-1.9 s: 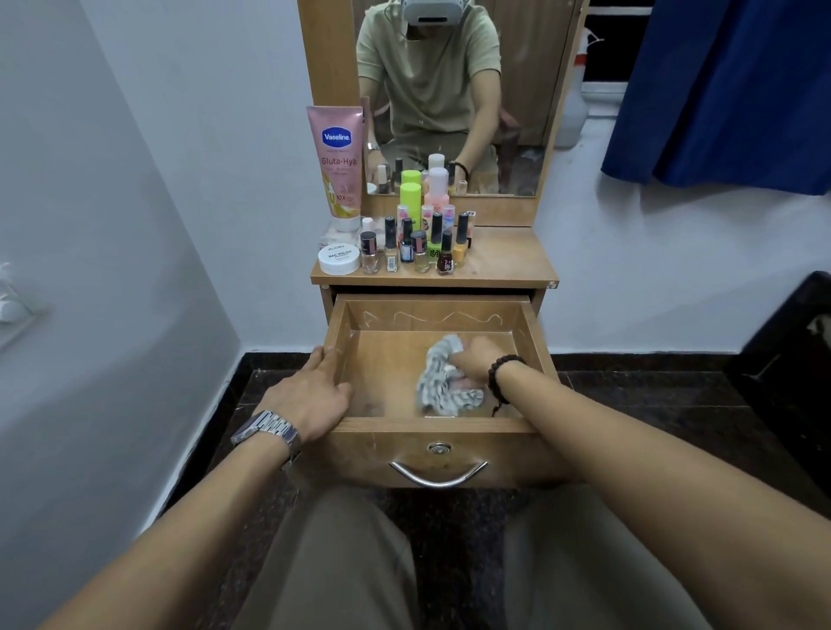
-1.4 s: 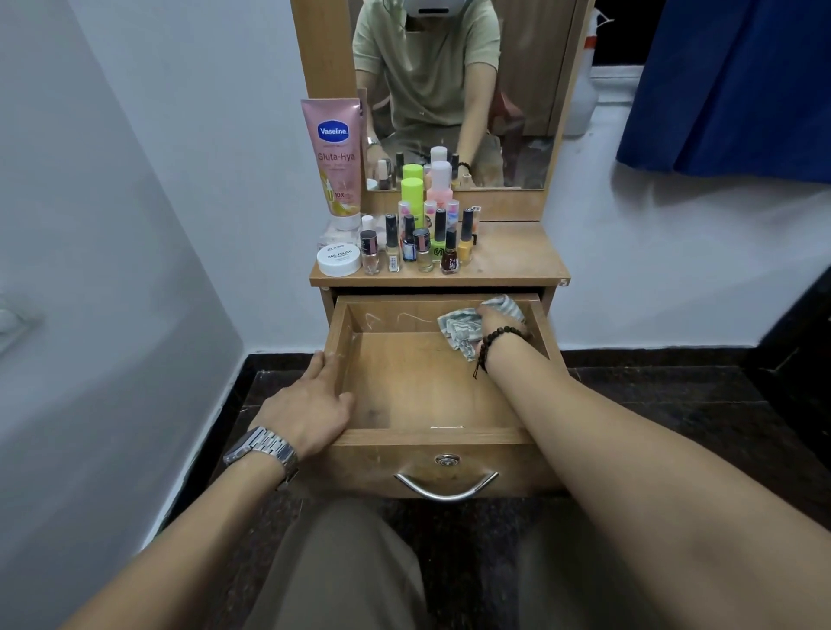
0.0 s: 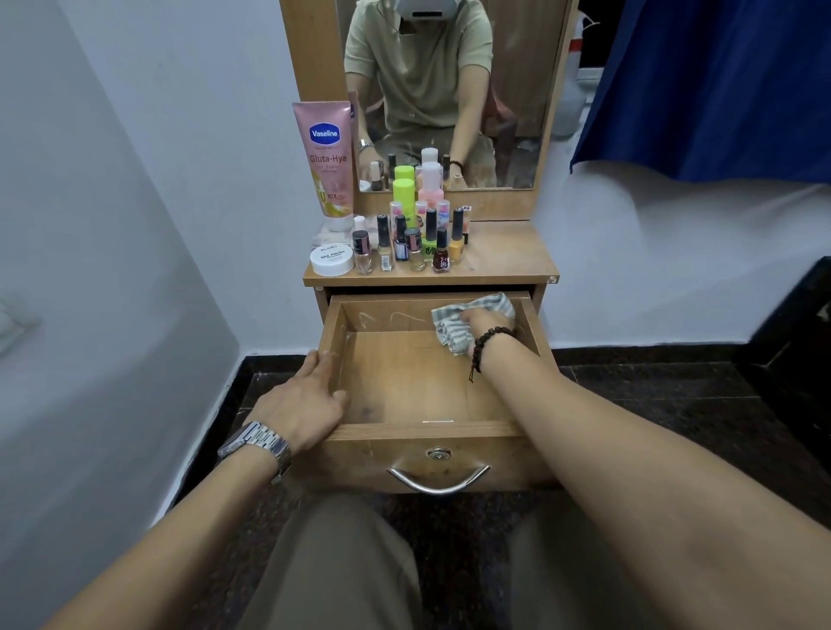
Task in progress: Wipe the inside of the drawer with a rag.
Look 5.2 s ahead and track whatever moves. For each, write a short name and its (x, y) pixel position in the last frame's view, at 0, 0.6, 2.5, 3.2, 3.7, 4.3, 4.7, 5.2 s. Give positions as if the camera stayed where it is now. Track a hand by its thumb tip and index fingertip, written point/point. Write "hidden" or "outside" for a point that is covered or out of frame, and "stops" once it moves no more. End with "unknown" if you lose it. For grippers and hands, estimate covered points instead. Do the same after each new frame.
green and white striped rag: (464, 321) (379, 324) (376, 321) (367, 352) (344, 366) (343, 383) (353, 405) (348, 407)
left hand: (340, 388)/(335, 345) (340, 389)/(331, 343) (341, 389)/(330, 344) (335, 386)/(335, 349) (318, 389)/(306, 330) (315, 387)/(306, 332) (314, 387)/(310, 335) (304, 388)/(314, 342)
right hand: (454, 318)/(481, 318) (396, 307)/(388, 312) (376, 319)/(374, 324) (367, 356)/(370, 352) (344, 378)/(344, 375) (345, 403)/(349, 397) (367, 392)/(369, 397) (365, 389)/(363, 393)

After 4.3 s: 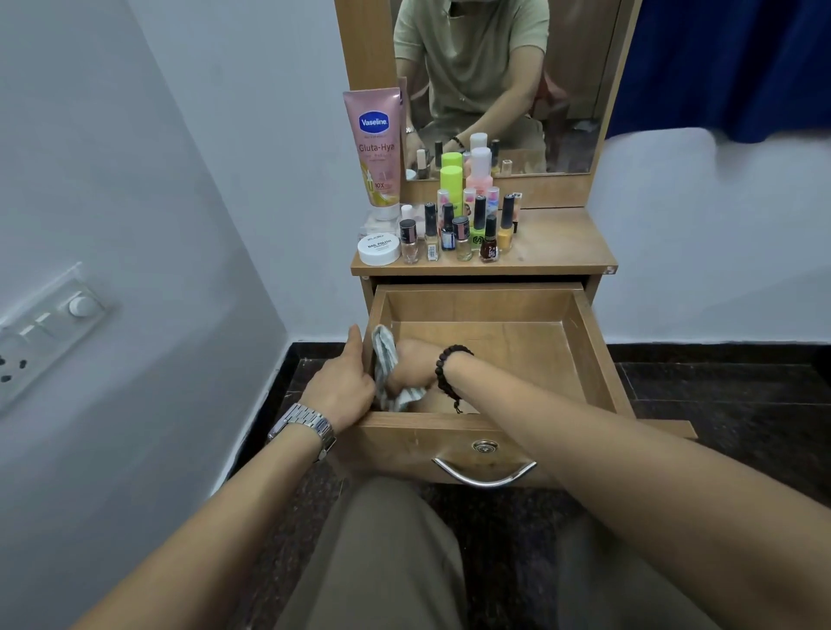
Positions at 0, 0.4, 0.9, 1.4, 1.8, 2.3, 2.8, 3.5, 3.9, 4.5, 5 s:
green and white striped rag: (388, 372) (399, 393) (394, 395) (456, 371) (449, 389) (558, 395) (585, 398) (571, 397) (557, 341) (530, 344) (467, 338)
left hand: (362, 375)/(354, 320) (362, 374)/(358, 323) (352, 375)/(361, 330) (410, 388)/(421, 390) (419, 387)/(396, 408) (420, 398)/(442, 391) (479, 409)/(476, 411) (476, 412)/(467, 416) (479, 410)/(469, 415) (486, 405)/(462, 418) (483, 403)/(450, 425)
right hand: (391, 391)/(394, 385) (412, 381)/(415, 387) (410, 379)/(410, 382) (494, 362)/(482, 368) (430, 390)/(442, 405) (540, 402)/(576, 409) (593, 403)/(592, 384) (580, 378)/(592, 373) (565, 357)/(581, 347) (534, 314)/(531, 314) (469, 367)/(469, 335)

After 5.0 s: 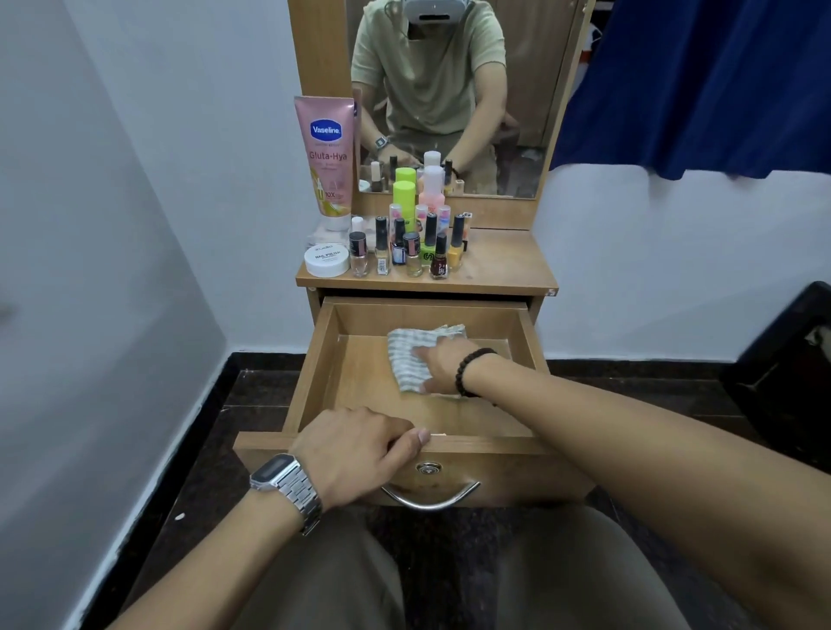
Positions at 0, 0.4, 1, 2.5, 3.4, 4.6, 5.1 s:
green and white striped rag: (415, 355) (357, 365) (350, 399) (272, 444) (496, 461) (519, 363) (508, 338)
left hand: (427, 425)/(393, 448) (425, 424)/(389, 449) (417, 431)/(401, 442) (245, 426)/(273, 406) (484, 456)/(482, 425) (361, 386)/(340, 327) (362, 389)/(339, 330)
right hand: (416, 385)/(417, 351) (354, 374)/(350, 348) (370, 408)/(358, 402) (301, 429)/(265, 433) (515, 456)/(481, 436) (532, 381)/(524, 370) (520, 357)/(513, 341)

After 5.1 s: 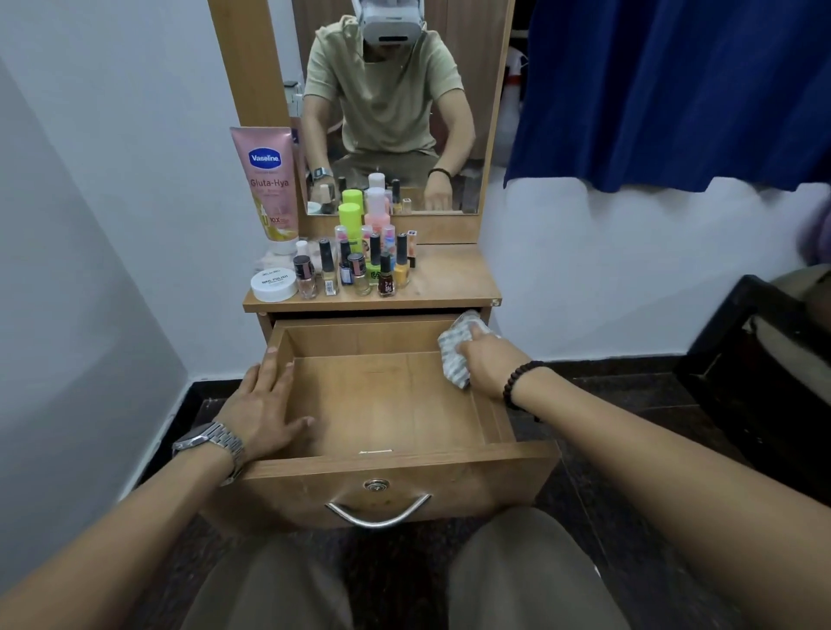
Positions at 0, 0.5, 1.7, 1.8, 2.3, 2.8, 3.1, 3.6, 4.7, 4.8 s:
green and white striped rag: (457, 349) (404, 349) (336, 430) (339, 433) (310, 440) (339, 440) (320, 446) (401, 432) (446, 474) (476, 473)
left hand: (315, 412)/(291, 353) (317, 413)/(291, 354) (300, 402)/(282, 346) (300, 400)/(282, 346) (284, 403)/(281, 349) (271, 396)/(283, 345) (271, 397)/(283, 344) (274, 401)/(287, 357) (433, 464)/(441, 422) (462, 459)/(465, 418)
right hand: (468, 367)/(463, 352) (431, 348)/(419, 341) (310, 416)/(313, 410) (314, 422)/(320, 416) (305, 435)/(317, 433) (335, 452)/(331, 460) (320, 446)/(329, 461) (383, 430)/(375, 442) (451, 466)/(425, 414) (479, 465)/(451, 414)

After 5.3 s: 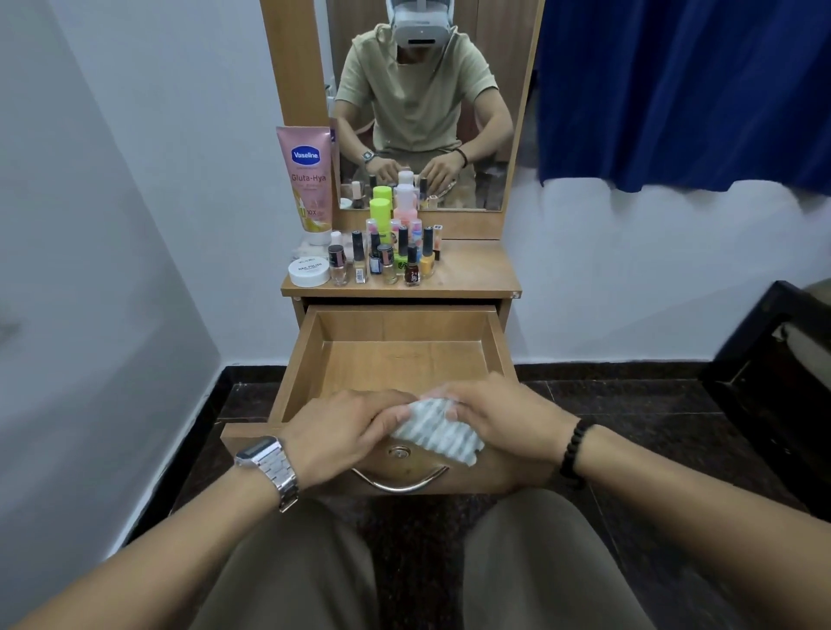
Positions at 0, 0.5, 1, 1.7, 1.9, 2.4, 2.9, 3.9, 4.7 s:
green and white striped rag: (439, 430) (434, 359) (444, 358) (445, 357) (443, 364) (387, 371) (341, 373) (443, 320) (505, 279)
left hand: (409, 413)/(424, 394) (385, 388)/(373, 410) (381, 393)/(371, 412) (383, 394)/(373, 417) (384, 394)/(377, 416) (381, 389)/(372, 410) (380, 392)/(372, 412) (431, 299)/(431, 286) (484, 298)/(483, 287)
right hand: (444, 405)/(419, 394) (433, 384)/(436, 349) (451, 383)/(450, 376) (450, 390)/(450, 378) (450, 379)/(439, 362) (389, 399)/(398, 351) (369, 393)/(352, 382) (486, 294)/(436, 313) (519, 282)/(519, 266)

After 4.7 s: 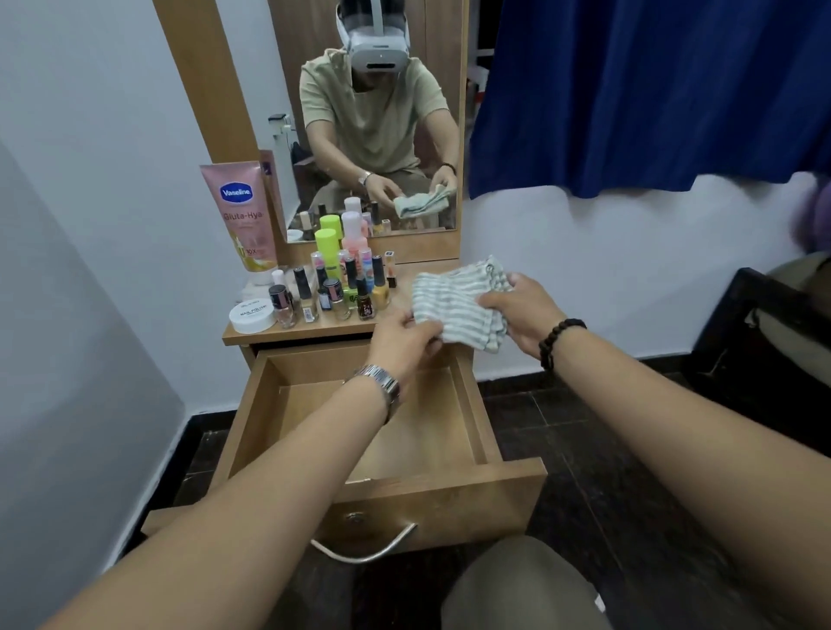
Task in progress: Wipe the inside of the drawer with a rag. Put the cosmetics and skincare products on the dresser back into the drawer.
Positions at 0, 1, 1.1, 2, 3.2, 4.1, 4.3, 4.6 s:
green and white striped rag: (460, 305) (434, 271) (435, 271) (449, 276) stops
pink Vaseline lotion tube: (244, 221) (244, 221) (244, 221) (244, 221) (253, 162) (311, 417) (306, 426) (300, 421)
left hand: (440, 328)/(438, 316) (464, 309)/(444, 279) (466, 311)/(442, 277) (303, 250)/(300, 229) (185, 73)/(193, 63) (300, 409)/(286, 374) (312, 433)/(304, 419) (306, 471)/(304, 423)
right hand: (477, 305)/(476, 288) (447, 278)/(445, 285) (448, 278)/(450, 278) (378, 310)/(379, 262) (272, 249)/(307, 172) (314, 425)/(323, 401) (312, 424)/(312, 392) (306, 420)/(301, 424)

